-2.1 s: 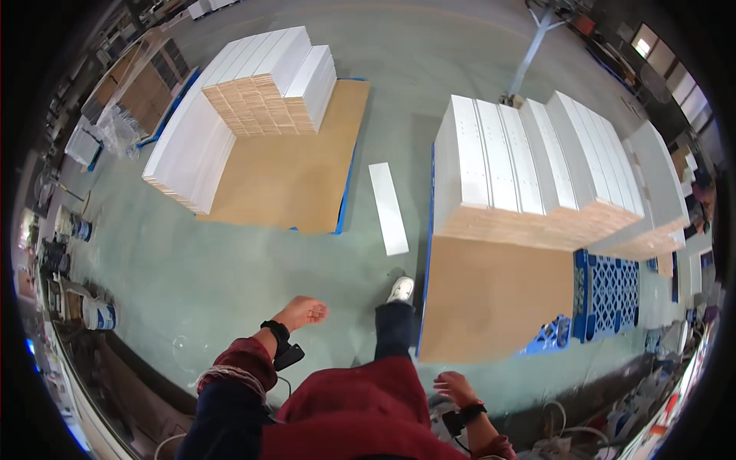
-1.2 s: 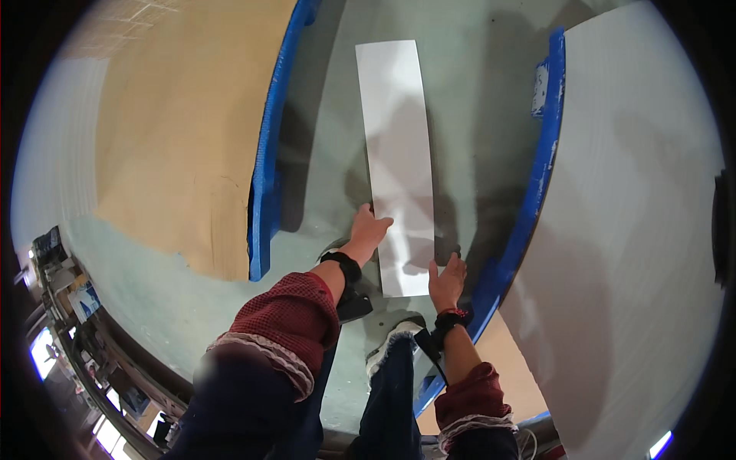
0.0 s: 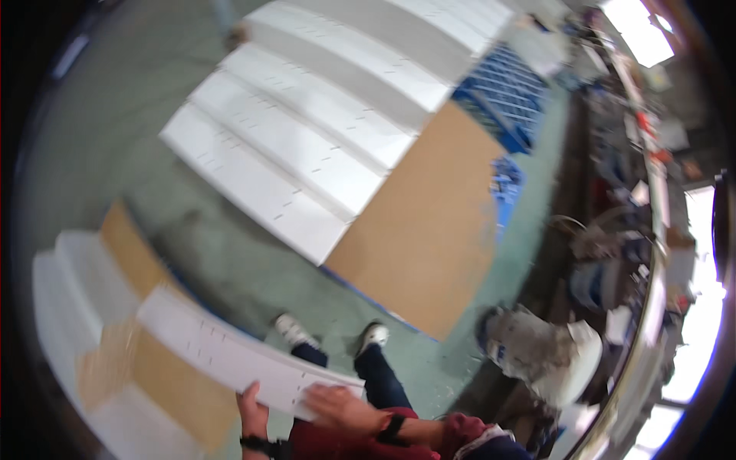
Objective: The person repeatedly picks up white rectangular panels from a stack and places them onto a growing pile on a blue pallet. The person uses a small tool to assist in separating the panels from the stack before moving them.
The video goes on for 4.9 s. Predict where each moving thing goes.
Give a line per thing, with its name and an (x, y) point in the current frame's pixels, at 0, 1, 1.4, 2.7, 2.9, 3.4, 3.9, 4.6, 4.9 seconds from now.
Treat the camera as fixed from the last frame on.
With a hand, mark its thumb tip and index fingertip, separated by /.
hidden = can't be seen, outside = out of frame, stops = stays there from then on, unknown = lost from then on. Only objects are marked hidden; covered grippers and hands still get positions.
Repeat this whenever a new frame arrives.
white rectangular panel: (241, 356) (340, 124) (337, 106) (349, 102) stops
yellow air blow gun with hose: hidden hidden hidden hidden (568, 236) (568, 236) (568, 236) (497, 191) (542, 155)
left hand: (259, 386)/(255, 367) (339, 141)/(337, 135) (331, 127)/(320, 128) (488, 326)/(481, 330) (544, 298)/(538, 295) (561, 237)/(556, 240) (537, 212)/(533, 215) (581, 172)/(584, 179) (617, 176)/(614, 188)
right hand: (322, 419)/(311, 401) (472, 384)/(470, 376) (480, 380)/(476, 375) (547, 348)/(546, 349) (557, 329)/(551, 331) (571, 300)/(566, 303) (559, 232)/(558, 232) (627, 243)/(620, 241) (622, 148)/(609, 140)

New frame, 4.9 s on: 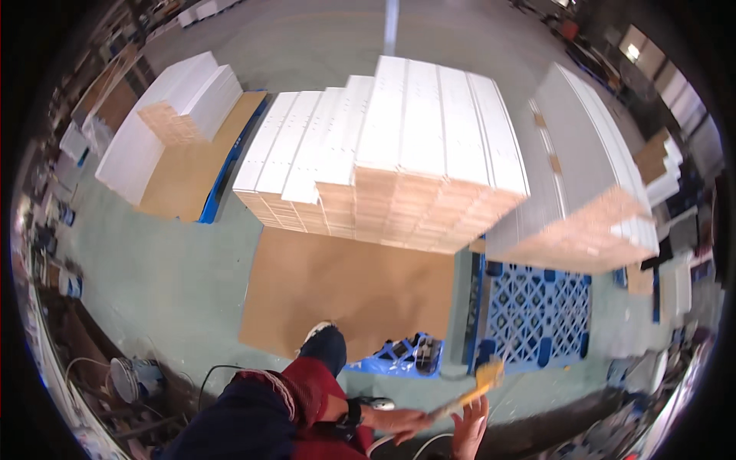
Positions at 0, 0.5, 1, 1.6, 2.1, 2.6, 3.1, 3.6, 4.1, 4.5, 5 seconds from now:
white rectangular panel: (313, 144) (313, 144) (307, 132) (229, 99) (184, 197) (241, 228) (243, 248) (214, 205) (227, 117) (263, 130) (276, 147)
yellow air blow gun with hose: (485, 379) (434, 369) (432, 404) (381, 358) (269, 381) (287, 397) (251, 413) (321, 448) (384, 407) (393, 457) outside
left hand: (431, 423)/(418, 431) (326, 303)/(335, 315) (299, 215)/(301, 218) (198, 158)/(204, 156) (96, 202)/(112, 196) (161, 184)/(185, 182) (206, 240)/(222, 253) (142, 150)/(157, 142) (157, 170)/(168, 174) (234, 200)/(236, 202) (258, 226)/(260, 229)
right hand: (483, 414)/(488, 395) (370, 290)/(368, 287) (353, 285)/(348, 286) (261, 217)/(273, 218) (213, 302)/(224, 305) (264, 371)/(274, 373) (226, 387)/(237, 379) (290, 427)/(296, 428) (326, 361)/(333, 361) (318, 374)/(327, 372) (292, 327)/(294, 330)

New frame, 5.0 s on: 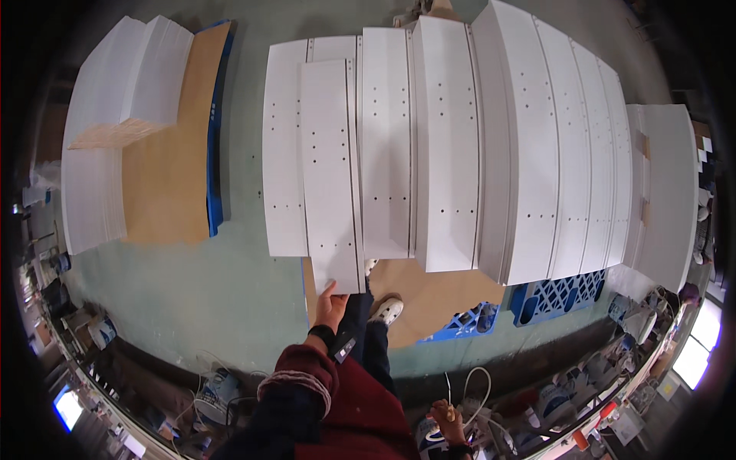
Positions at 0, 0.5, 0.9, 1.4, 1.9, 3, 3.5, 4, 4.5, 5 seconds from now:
white rectangular panel: (385, 140) (385, 140) (385, 140) (385, 140) (385, 140) (385, 140) (387, 134) (396, 133) (390, 274) (434, 442)
yellow air blow gun with hose: (451, 412) (449, 410) (445, 410) (445, 401) (448, 399) (422, 399) (429, 392) (432, 393) (436, 424) (433, 457)
left hand: (334, 282)/(334, 277) (381, 267)/(384, 263) (379, 240)/(377, 242) (372, 236)/(356, 221) (380, 223)/(373, 211) (367, 214)/(360, 203) (363, 213)/(354, 205) (384, 204)/(374, 201) (311, 338)/(316, 312) outside/(306, 452)
right hand: (434, 410)/(433, 409) (433, 410)/(434, 407) (430, 410)/(432, 405) (431, 401)/(432, 397) (432, 398)/(436, 393) (409, 398)/(411, 395) (417, 391)/(418, 387) (419, 391)/(423, 387) (424, 423)/(432, 413) (434, 457)/(439, 452)

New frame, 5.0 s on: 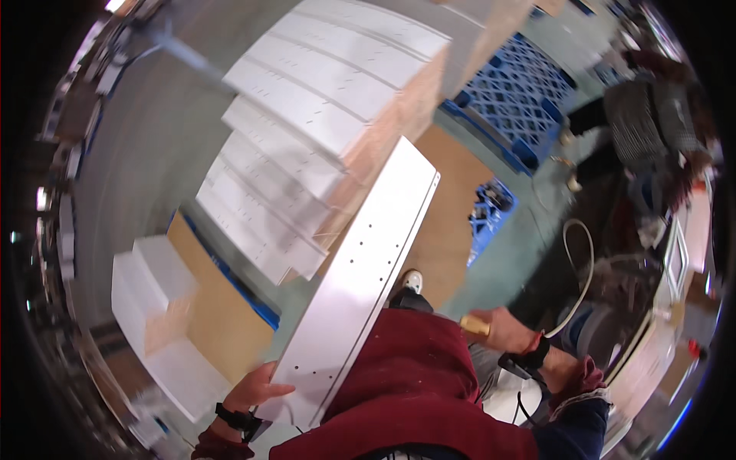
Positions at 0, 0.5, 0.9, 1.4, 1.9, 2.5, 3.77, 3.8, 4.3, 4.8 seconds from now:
white rectangular panel: (353, 282) (384, 303) (425, 278) (385, 293) (316, 339) (234, 314) (256, 234) (259, 230) (254, 227) (254, 227)
yellow air blow gun with hose: (474, 325) (475, 356) (476, 366) (473, 365) (459, 336) (462, 310) (438, 317) (436, 318) (417, 328) (403, 325)
left hand: (292, 387)/(293, 358) (331, 341)/(339, 328) (388, 304)/(398, 310) (322, 329)/(335, 326) (258, 411)/(276, 402) (251, 377)/(254, 361) (287, 267)/(285, 272) (285, 261)/(283, 265) (304, 192)/(307, 201) (307, 189)/(300, 201)
right hand: (472, 324)/(475, 315) (471, 361)/(472, 353) (466, 370)/(469, 362) (464, 367)/(468, 357) (451, 340)/(453, 329) (456, 320)/(460, 309) (429, 319)/(433, 313) (428, 319)/(432, 313) (413, 328)/(417, 324) (400, 325)/(403, 319)

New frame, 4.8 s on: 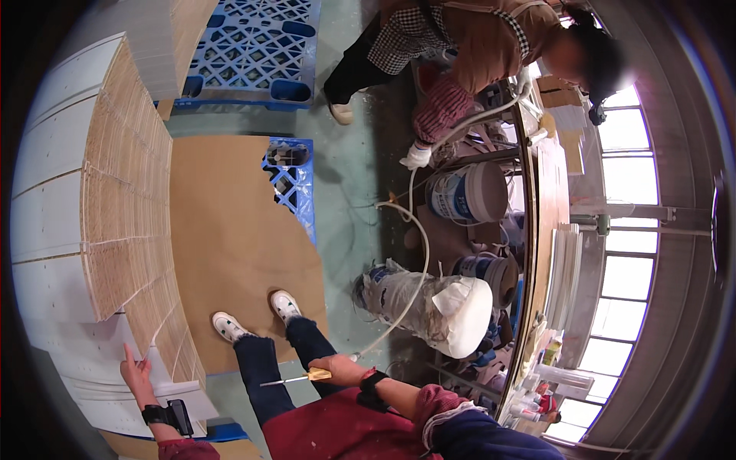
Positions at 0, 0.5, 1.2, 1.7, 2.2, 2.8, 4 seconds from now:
white rectangular panel: (81, 339) (81, 339) (81, 339) (81, 339) (81, 339) (75, 342) (313, 406)
yellow air blow gun with hose: (319, 374) (288, 371) (361, 349) (346, 351) (344, 346) (334, 350) (422, 400)
left hand: (123, 344)/(132, 357) (125, 346)/(135, 358) (144, 328)/(147, 343) (150, 327)/(139, 346) (126, 346)/(132, 349) (99, 347)/(102, 342) (323, 449)/(317, 433)
right hand: (317, 378)/(313, 369) (293, 366)/(288, 365) (358, 360)/(353, 348) (342, 362)/(336, 350) (342, 355)/(336, 343) (333, 360)/(325, 349) (415, 381)/(409, 379)

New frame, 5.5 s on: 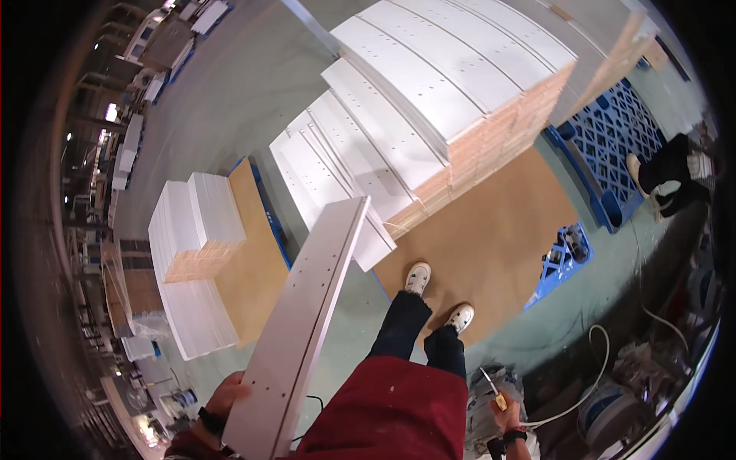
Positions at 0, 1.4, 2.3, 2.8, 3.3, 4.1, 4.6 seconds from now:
white rectangular panel: (299, 322) (330, 188) (391, 217) stops
white rectangular panel: (382, 122) (382, 122) (382, 122) (371, 134) (353, 183) (467, 338) (470, 318)
yellow air blow gun with hose: (500, 401) (476, 367) (471, 362) (460, 384) (484, 368) (471, 427) (471, 405)
left hand: (249, 388)/(266, 382) (328, 206)/(322, 206) (409, 189)/(396, 195) (375, 175)/(378, 176) (303, 255)/(313, 237) (377, 350)/(394, 359) (372, 359)/(384, 337)
right hand: (492, 403)/(497, 393) (464, 368)/(471, 359) (461, 361)/(468, 354) (452, 382)/(459, 375) (472, 367)/(482, 353) (472, 426)/(475, 419) (467, 407)/(473, 402)

